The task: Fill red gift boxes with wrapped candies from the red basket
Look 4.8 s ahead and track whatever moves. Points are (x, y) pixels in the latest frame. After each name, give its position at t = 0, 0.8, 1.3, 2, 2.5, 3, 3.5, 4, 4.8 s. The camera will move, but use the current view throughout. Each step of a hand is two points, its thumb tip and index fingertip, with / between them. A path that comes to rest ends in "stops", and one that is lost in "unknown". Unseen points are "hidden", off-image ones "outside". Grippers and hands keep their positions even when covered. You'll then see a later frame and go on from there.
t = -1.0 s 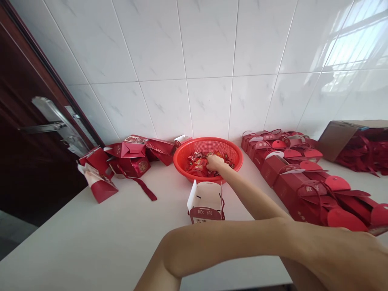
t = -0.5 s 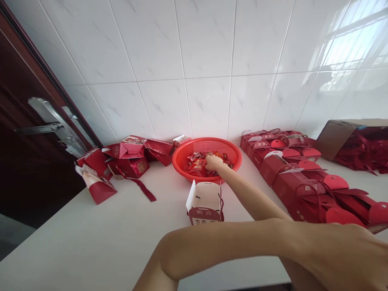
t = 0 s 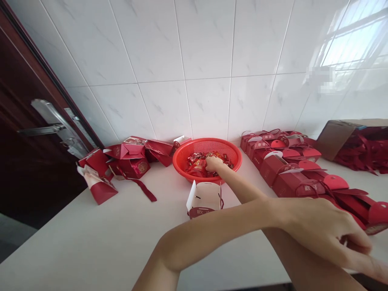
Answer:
left hand: outside/(342, 271) outside (215, 154)/(215, 158) (209, 181)/(210, 179) (210, 180)/(210, 179) (211, 181)/(207, 183) (211, 178)/(205, 178) (211, 169)/(205, 171) (207, 150)/(206, 159)
right hand: (207, 170)/(205, 164) (206, 171)/(207, 168) (215, 174)/(211, 171) (216, 162)/(213, 161) (221, 163)/(213, 160) (221, 162)/(213, 160) (221, 159)/(214, 156) (218, 153)/(215, 149) (212, 153)/(213, 153)

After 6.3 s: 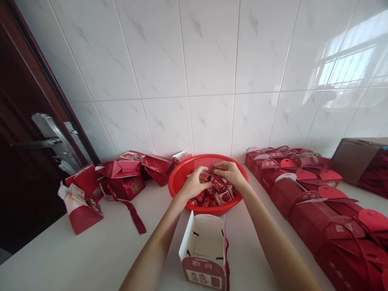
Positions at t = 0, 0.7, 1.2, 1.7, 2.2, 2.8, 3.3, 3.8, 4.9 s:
bunch of wrapped candies: (213, 173) (225, 165) (225, 166) (225, 169) (225, 171) (233, 166) stops
left hand: (211, 184)/(211, 172) (217, 197)/(223, 195) (212, 179)/(221, 170) (216, 170)/(217, 164) (218, 165)/(221, 158) (227, 182)/(227, 177) (218, 204)/(225, 203) unknown
right hand: (214, 171)/(214, 169) (225, 166)/(222, 166) (225, 166)/(223, 163) (225, 165)/(225, 164) (222, 163)/(225, 163) (230, 161)/(233, 161) (230, 159)/(232, 159) (229, 160)/(232, 160) (228, 161)/(230, 160)

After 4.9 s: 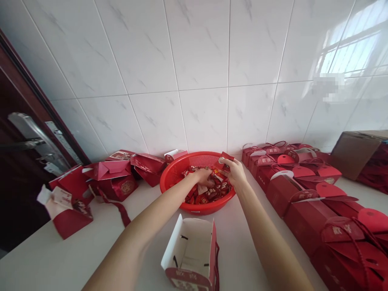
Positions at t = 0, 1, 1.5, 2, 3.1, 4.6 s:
bunch of wrapped candies: (224, 164) (214, 163) (217, 164) (219, 163) (220, 163) (223, 162)

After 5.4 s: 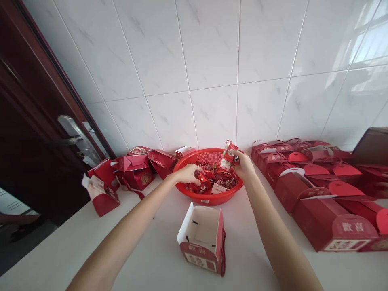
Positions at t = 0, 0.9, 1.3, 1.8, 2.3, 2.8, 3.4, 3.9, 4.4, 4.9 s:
red gift box with white lining: (202, 238) (202, 238) (202, 238) (202, 238) (202, 238) (202, 238) (202, 238) (205, 242) (208, 246) (209, 247)
bunch of wrapped candies: (229, 157) (221, 161) (219, 162) (220, 165) (223, 169) (217, 180) (212, 187) (207, 187) (200, 231) (200, 240)
small dark red wrapped candy: hidden (205, 187) (203, 163) (200, 164) (201, 165) (197, 178) (192, 198) hidden hidden hidden
left hand: (200, 186)/(203, 178) (206, 194)/(202, 192) (209, 167)/(210, 167) (202, 160)/(206, 162) (207, 166)/(208, 164) (195, 186)/(202, 172) (192, 204)/(199, 191) (194, 234)/(200, 223) (201, 266)/(208, 221) (201, 268)/(204, 211)
right hand: (229, 152)/(231, 151) (220, 157)/(222, 156) (219, 158)/(220, 157) (219, 160)/(221, 158) (221, 163)/(222, 161) (214, 174)/(217, 171) (209, 183)/(209, 169) (205, 185)/(203, 171) (199, 229)/(194, 229) (208, 232)/(199, 232)

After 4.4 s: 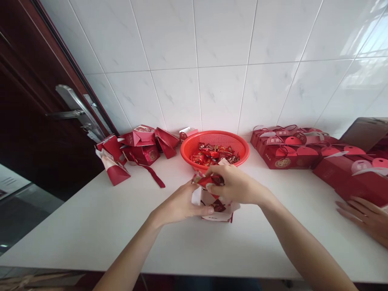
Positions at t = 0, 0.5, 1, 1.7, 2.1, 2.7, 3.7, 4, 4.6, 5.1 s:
red gift box with white lining: (215, 203) (216, 204) (216, 205) (217, 203) (217, 203) (219, 204) (222, 203) stops
bunch of wrapped candies: (215, 186) (211, 196) (213, 198) (216, 200) (215, 200) (215, 198) (215, 198) hidden hidden hidden
left hand: (215, 210)/(217, 183) (214, 212)/(214, 177) (216, 214)/(215, 177) (219, 212)/(212, 176) (216, 208)/(212, 176) (218, 193)/(220, 180) (226, 211)/(222, 172) (226, 212)/(225, 178) (228, 213)/(233, 194) (228, 214)/(235, 203)
right hand: (213, 186)/(209, 186) (217, 191)/(209, 192) (216, 193)/(211, 193) (219, 192)/(220, 200) (224, 198)/(227, 206) unknown

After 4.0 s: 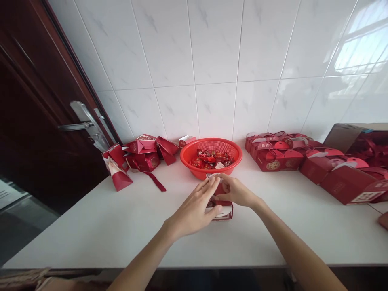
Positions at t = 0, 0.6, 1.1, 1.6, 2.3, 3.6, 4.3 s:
red gift box with white lining: (219, 202) (221, 200) (221, 201) (219, 201) (213, 195) (216, 195) (230, 190)
left hand: (221, 206)/(220, 177) (223, 207)/(227, 192) (223, 207)/(229, 199) (219, 205)/(224, 207) (215, 190)/(216, 181) (202, 190)/(206, 181) (232, 163)/(235, 155)
right hand: (215, 198)/(211, 180) (223, 194)/(211, 181) (220, 193)/(208, 186) (216, 193)/(205, 189) (227, 176)/(224, 177) (220, 188)/(220, 187) (221, 170)/(227, 175)

